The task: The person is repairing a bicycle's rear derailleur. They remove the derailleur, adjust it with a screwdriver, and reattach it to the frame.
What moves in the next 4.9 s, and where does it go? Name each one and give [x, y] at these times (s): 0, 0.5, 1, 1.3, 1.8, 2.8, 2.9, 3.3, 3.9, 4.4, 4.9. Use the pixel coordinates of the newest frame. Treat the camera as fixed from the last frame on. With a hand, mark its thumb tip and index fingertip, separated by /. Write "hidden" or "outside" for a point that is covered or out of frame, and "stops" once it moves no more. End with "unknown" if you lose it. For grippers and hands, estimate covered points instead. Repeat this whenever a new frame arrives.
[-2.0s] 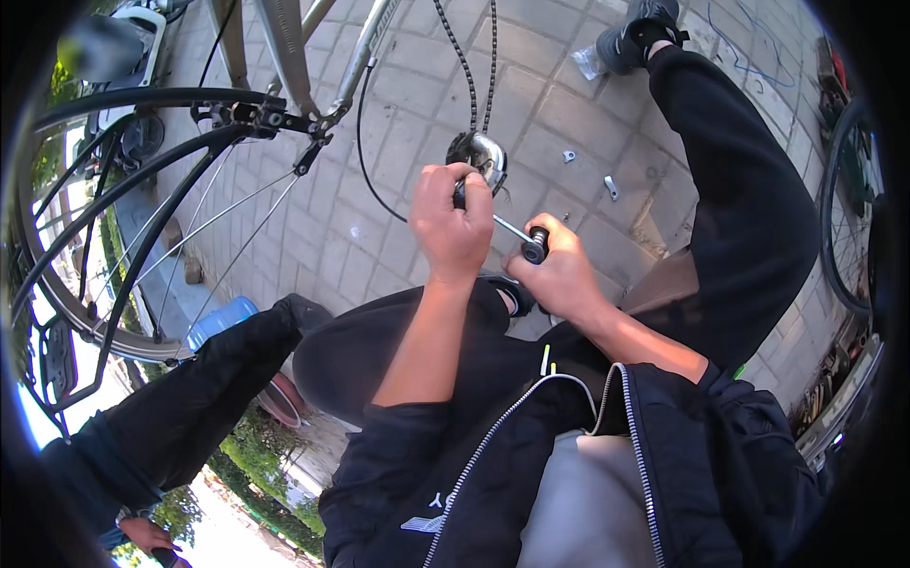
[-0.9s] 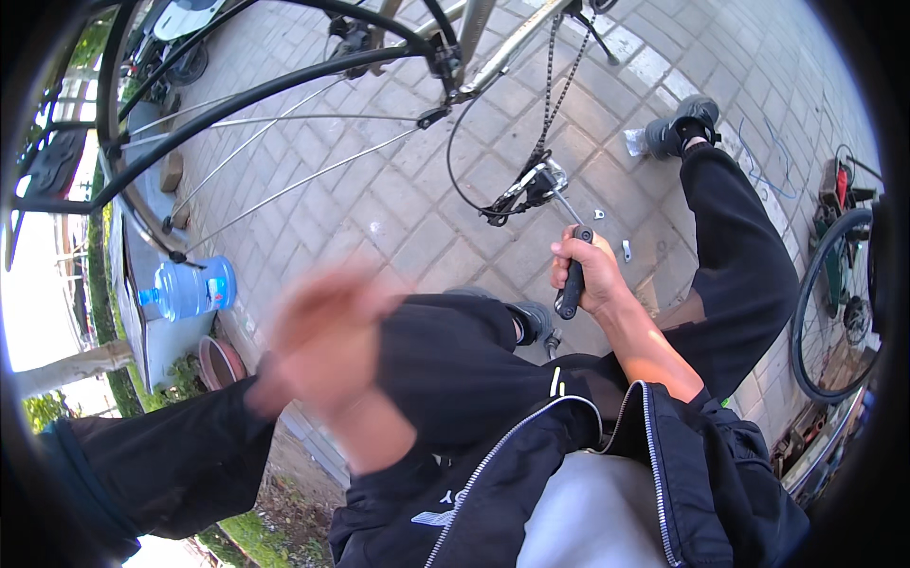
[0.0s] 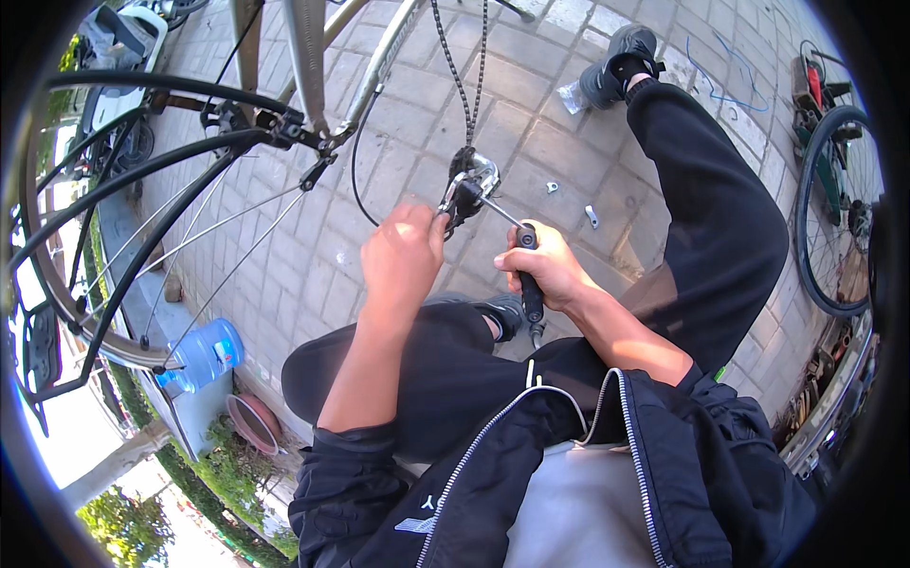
black and silver rear derailleur: [466, 187] [446, 181] [455, 181] [462, 179] [471, 172] [421, 157] [422, 155] [420, 153] [399, 179] [387, 181] [373, 173]
black-handled screwdriver: [525, 241] [534, 246] [554, 222] [563, 210] stops
left hand: [443, 220]/[429, 221] [425, 213]/[415, 225] [429, 215]/[421, 228] [435, 215]/[424, 226] [441, 226]/[426, 235] [379, 189]/[375, 197] [380, 190]/[375, 198] [381, 191]/[374, 199] [369, 175]/[366, 185] [363, 173]/[363, 181] [354, 181]/[343, 180]
right hand: [497, 260]/[512, 247] [512, 260]/[529, 256] [473, 215]/[507, 156] [441, 210]/[490, 147] [457, 211]/[498, 132] [417, 193]/[450, 116] [415, 192]/[450, 116] [412, 190]/[445, 114] [389, 181]/[409, 165] [378, 195]/[395, 162] [362, 182]/[387, 163]

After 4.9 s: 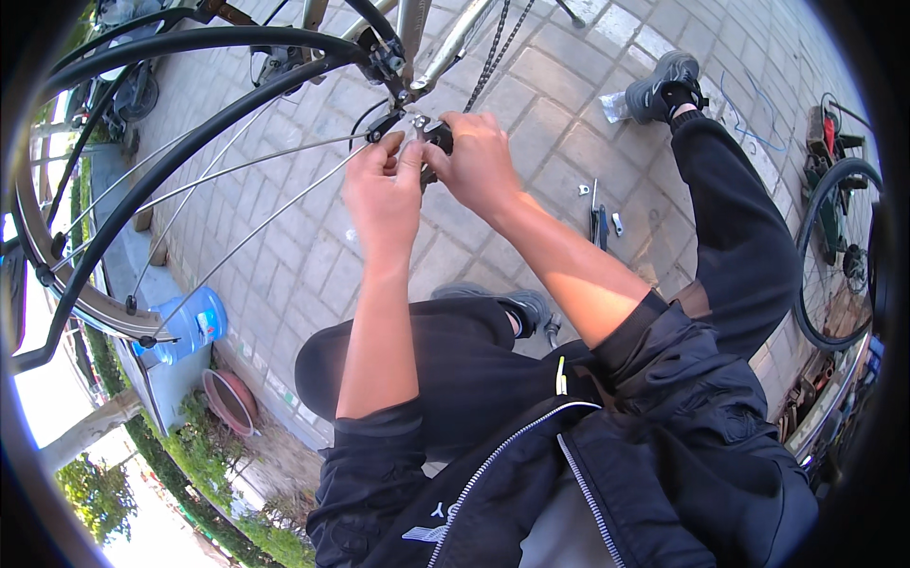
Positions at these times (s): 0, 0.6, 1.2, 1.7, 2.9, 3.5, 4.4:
black and silver rear derailleur: [432, 142] [398, 143] [393, 140] [393, 135] [387, 157] stops
left hand: [415, 146]/[399, 144] [360, 167]/[340, 161] [353, 143]/[344, 138] [399, 136]/[368, 142] [377, 150]/[336, 110] [362, 138]/[346, 128] [375, 126]/[348, 131]
right hand: [416, 150]/[444, 135] [382, 137]/[419, 130] [379, 143]/[406, 133] [391, 136]/[408, 131] [385, 128]/[385, 129] [381, 123]/[377, 134] [379, 125]/[385, 124]

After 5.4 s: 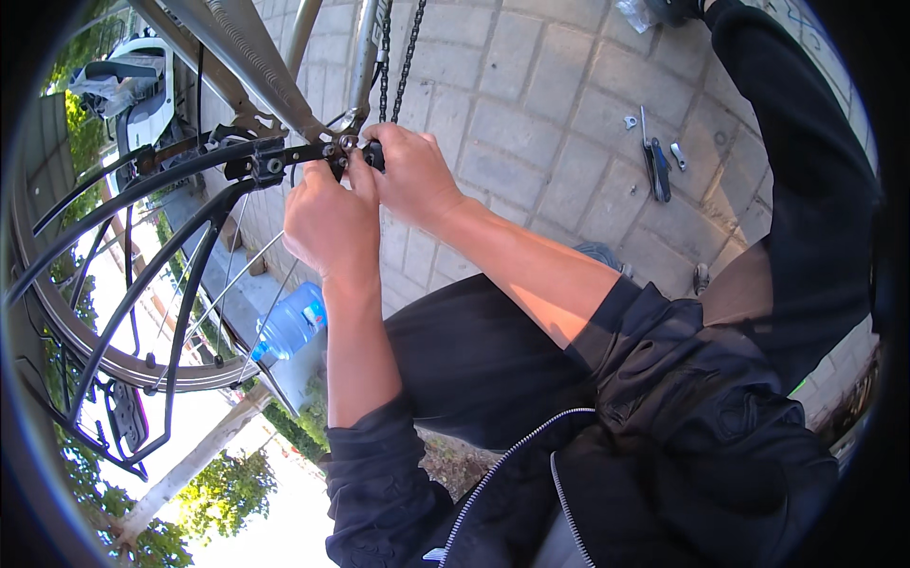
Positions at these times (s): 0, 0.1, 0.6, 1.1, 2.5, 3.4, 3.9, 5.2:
right hand: [355, 160]/[369, 136] [357, 157]/[371, 137] [352, 160]/[371, 143] [357, 165]/[371, 138] [355, 167]/[366, 147] [356, 169]/[370, 148] [356, 166]/[376, 139] [643, 177]/[642, 177]

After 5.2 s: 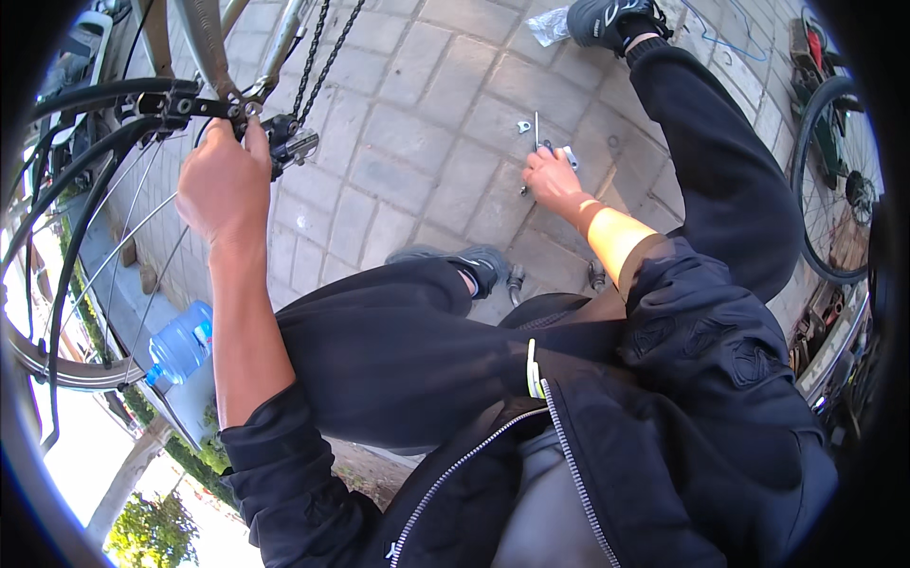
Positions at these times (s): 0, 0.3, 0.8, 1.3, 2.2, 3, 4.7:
small metal bolt: [523, 190] [520, 194] [275, 110] [252, 104] [251, 111] [245, 112] hidden
right hand: [534, 182]/[533, 182] [526, 193]/[526, 193] [292, 121]/[289, 111] [264, 110]/[266, 97] [253, 112]/[270, 105] [253, 111]/[264, 109] [269, 162]/[295, 156]

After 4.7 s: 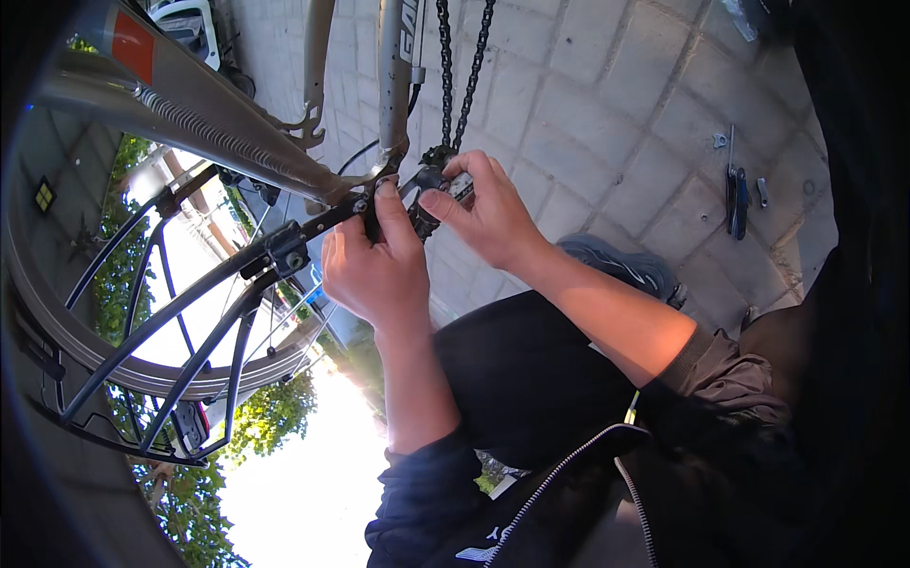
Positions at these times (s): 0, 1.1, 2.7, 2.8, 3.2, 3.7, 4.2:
right hand: [422, 200]/[453, 174] [418, 203]/[453, 181] [405, 211]/[441, 182] [404, 212]/[440, 183] [406, 212]/[445, 181] [411, 206]/[445, 183] [413, 208]/[449, 184]

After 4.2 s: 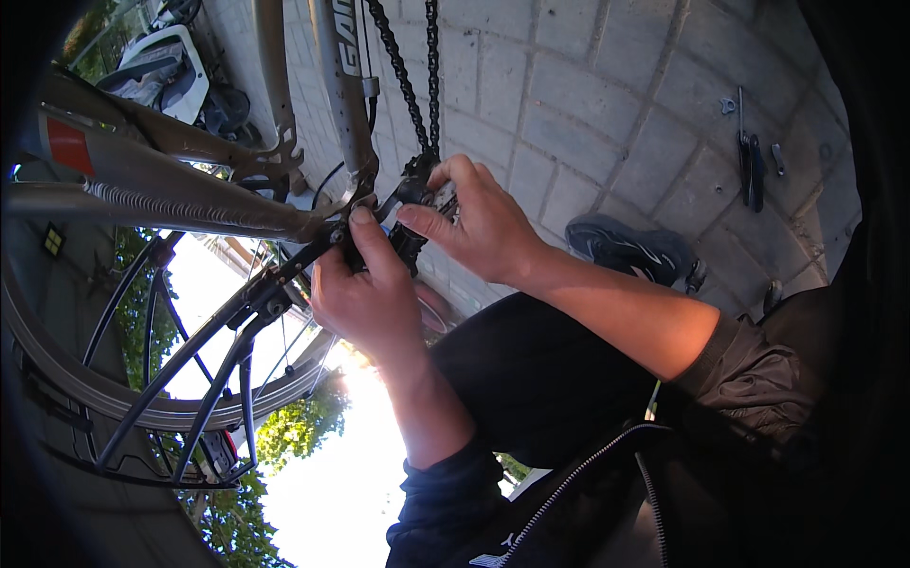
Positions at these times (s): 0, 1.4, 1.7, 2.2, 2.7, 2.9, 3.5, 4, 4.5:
black and silver rear derailleur: [418, 196] [423, 184] [422, 177] [422, 194] [423, 192] [423, 191] [421, 186] [424, 204] [419, 196]
right hand: [403, 218]/[440, 185] [410, 209]/[445, 163] [405, 212]/[440, 149] [404, 218]/[441, 185] [408, 216]/[443, 185] [408, 215]/[441, 183] [412, 226]/[444, 165] [433, 245]/[448, 184] [414, 236]/[447, 180]

